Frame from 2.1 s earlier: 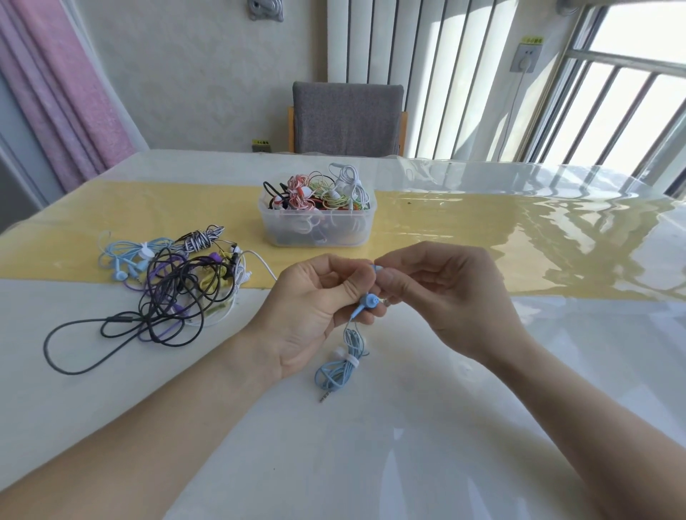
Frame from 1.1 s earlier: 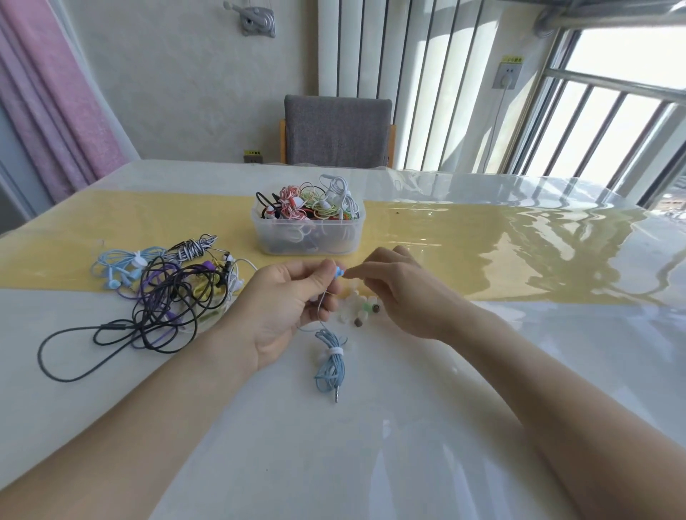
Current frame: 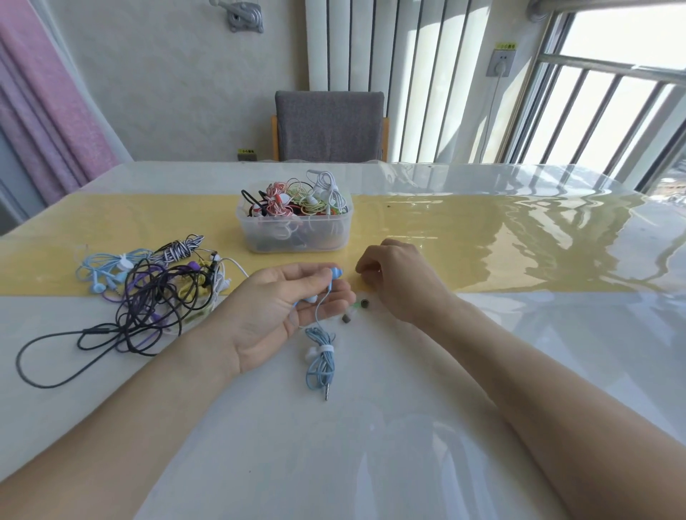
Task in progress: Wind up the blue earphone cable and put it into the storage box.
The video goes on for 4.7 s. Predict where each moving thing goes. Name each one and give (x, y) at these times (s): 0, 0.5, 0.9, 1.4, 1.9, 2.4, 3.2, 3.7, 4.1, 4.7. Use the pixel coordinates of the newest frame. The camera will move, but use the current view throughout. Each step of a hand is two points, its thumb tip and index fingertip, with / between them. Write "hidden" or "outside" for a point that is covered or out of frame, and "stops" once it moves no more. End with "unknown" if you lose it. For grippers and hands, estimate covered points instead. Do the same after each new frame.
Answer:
left hand: (329, 275)/(344, 276) (329, 276)/(339, 266) (335, 278)/(345, 266) (335, 279)/(346, 266) (332, 288)/(339, 280) (335, 284)/(345, 278) (343, 279)/(348, 294) (336, 270)/(340, 283) (336, 274)/(349, 267) (337, 276)/(345, 266)
right hand: (372, 268)/(358, 269) (362, 276)/(356, 277) (355, 279)/(348, 276) (360, 277)/(350, 281) (350, 283)/(344, 284) (352, 282)/(347, 284) (349, 278)/(343, 285) (348, 282)/(338, 274) (350, 272)/(349, 267) (363, 272)/(353, 273)

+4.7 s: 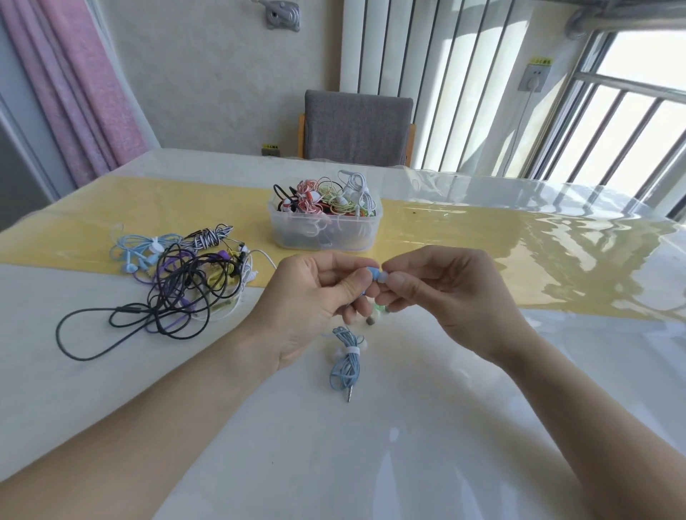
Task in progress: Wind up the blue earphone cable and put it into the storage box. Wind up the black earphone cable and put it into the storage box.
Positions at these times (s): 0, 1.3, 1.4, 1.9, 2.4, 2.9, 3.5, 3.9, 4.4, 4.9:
blue earphones with white tie: (346, 356) (354, 354) (353, 355) (355, 355) (354, 354) (348, 347) (340, 236) (340, 161) (328, 196) (328, 197)
translucent white ear tip: (382, 277) (373, 281) (372, 281) (377, 281) (372, 273) (326, 253) hidden hidden hidden hidden
left hand: (368, 277)/(377, 268) (372, 277)/(379, 287) (372, 275)/(380, 287) (374, 275)/(374, 297) (369, 264)/(372, 280) (326, 251)/(342, 243) (280, 211)/(313, 223) (287, 230)/(310, 241) (302, 225)/(307, 246) (213, 275)/(195, 271)
right hand: (395, 276)/(384, 276) (378, 283)/(370, 276) (378, 283)/(370, 278) (385, 274)/(376, 279) (373, 280)/(371, 267) (345, 307)/(379, 272) (338, 248)/(344, 229) (334, 166)/(343, 153) (346, 193)/(345, 210) (259, 253)/(236, 229)

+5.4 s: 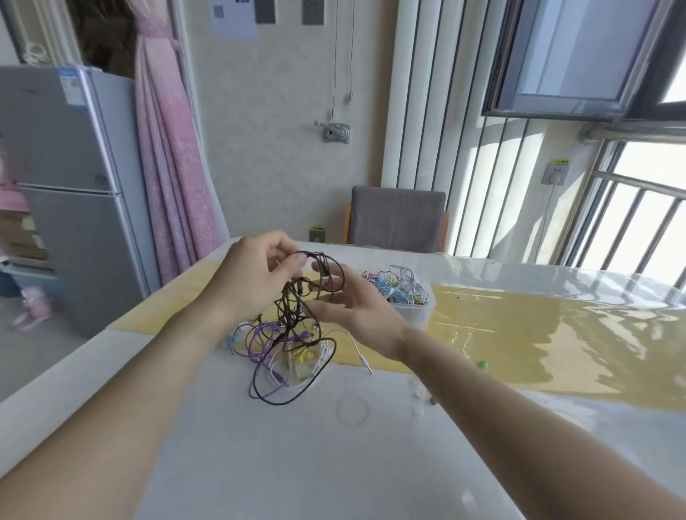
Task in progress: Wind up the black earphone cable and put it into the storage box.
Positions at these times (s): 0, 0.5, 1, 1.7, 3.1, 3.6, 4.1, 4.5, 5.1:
black earphones: (298, 316) (362, 307) (352, 380) (388, 406) (407, 425) (412, 425) (407, 427) stops
dark ear tip: (447, 387) (447, 387) (447, 387) (447, 387) (451, 367) (450, 371) (449, 373) (445, 378) (442, 381)
purple earphones: (268, 348) (259, 347) (252, 345) stops
left hand: (302, 257)/(300, 261) (351, 244)/(368, 257) (389, 328)/(396, 350) (413, 364)/(424, 380) (432, 381)/(445, 374) (446, 386)/(439, 378) (437, 385)/(435, 380) (441, 388)/(435, 385) (436, 391)/(432, 390)
right hand: (304, 308)/(310, 271) (397, 303)/(366, 312) (410, 406)/(394, 400) (502, 462)/(490, 422) (452, 376)/(454, 364) (456, 376)/(457, 366) (455, 377)/(451, 370) (453, 381)/(449, 375) (448, 389)/(444, 379)

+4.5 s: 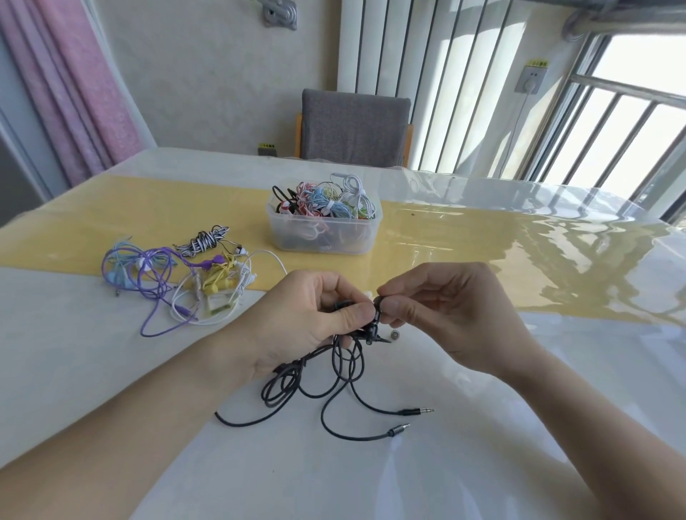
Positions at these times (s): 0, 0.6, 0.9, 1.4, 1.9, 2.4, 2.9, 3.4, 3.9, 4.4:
dark ear tip: (378, 301) (376, 305) (378, 305) (375, 308) (373, 310) (371, 299) (369, 286) (374, 292) (370, 303) (371, 312)
left hand: (375, 313)/(369, 310) (371, 316)/(366, 316) (372, 314)/(369, 314) (369, 312)/(367, 313) (373, 308)/(370, 315) (365, 302)/(365, 298) (364, 300)/(363, 293) (368, 305)/(363, 299) (367, 311)/(362, 308) (371, 317)/(369, 304)
right hand: (388, 304)/(384, 298) (383, 314)/(379, 302) (384, 314)/(382, 307) (377, 315)/(365, 298) (374, 328)/(371, 299) (372, 322)/(373, 301) (373, 307)/(373, 286) (384, 294)/(376, 289) (376, 312)/(368, 299) (370, 329)/(357, 308)

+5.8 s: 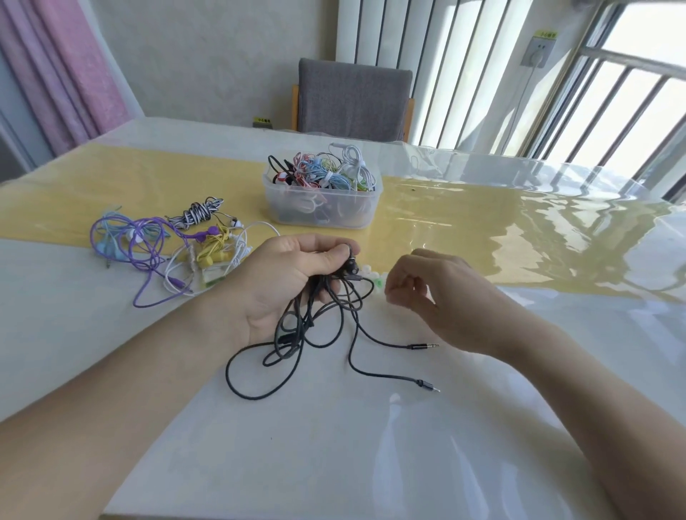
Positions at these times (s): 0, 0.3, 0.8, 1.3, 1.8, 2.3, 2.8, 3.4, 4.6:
black earphones: (316, 316) (320, 314) (342, 313) (355, 318) (350, 313) (346, 314) (346, 319) (343, 324) (355, 336)
dark ear tip: hidden hidden hidden (417, 244) (398, 241) (389, 249) (389, 258) (388, 266) (388, 278)
left hand: (349, 254)/(362, 254) (347, 244)/(356, 244) (365, 244)/(375, 237) (375, 265)/(386, 239) (377, 253)/(369, 236) (373, 251)/(372, 240) (375, 260)/(376, 247) (375, 270)/(381, 257) (387, 296)/(380, 273)
right hand: (389, 292)/(389, 296) (378, 281)/(381, 263) (385, 259)/(386, 257) (396, 254)/(403, 239) (402, 252)/(402, 233) (397, 260)/(389, 244) (398, 266)/(390, 254) (397, 268)/(389, 263) (391, 290)/(388, 278)

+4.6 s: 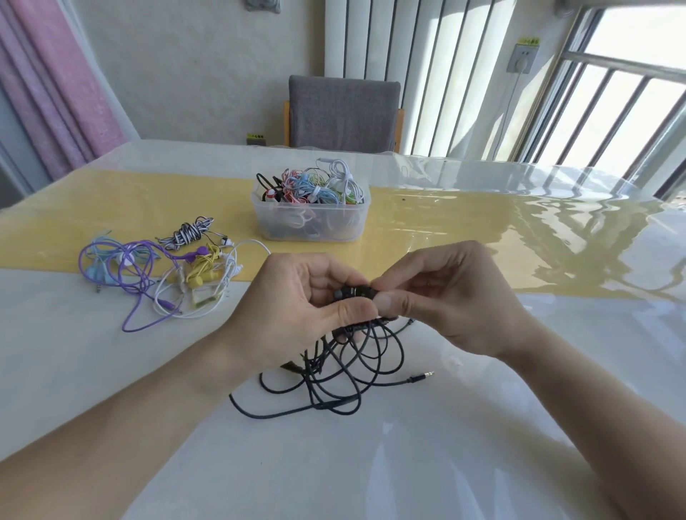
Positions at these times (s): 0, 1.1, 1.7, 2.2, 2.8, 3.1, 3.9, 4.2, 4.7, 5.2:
dark ear tip: (374, 293) hidden (365, 280) (370, 279) (376, 278) (375, 280) hidden hidden hidden (371, 283)
left hand: (373, 312)/(366, 288) (361, 298)/(365, 292) (364, 289)/(371, 285) (363, 295)/(367, 285) (362, 281)/(377, 280) (366, 284)/(372, 279) (363, 285)/(370, 283) (360, 284)/(366, 285) stops
right hand: (377, 305)/(375, 293) (369, 288)/(367, 286) (374, 290)/(373, 279) (375, 296)/(367, 281) (384, 288)/(381, 276) (376, 290)/(377, 279) (382, 290)/(376, 285) (378, 284)/(372, 285) (375, 290)/(376, 288) (374, 292)/(374, 284)

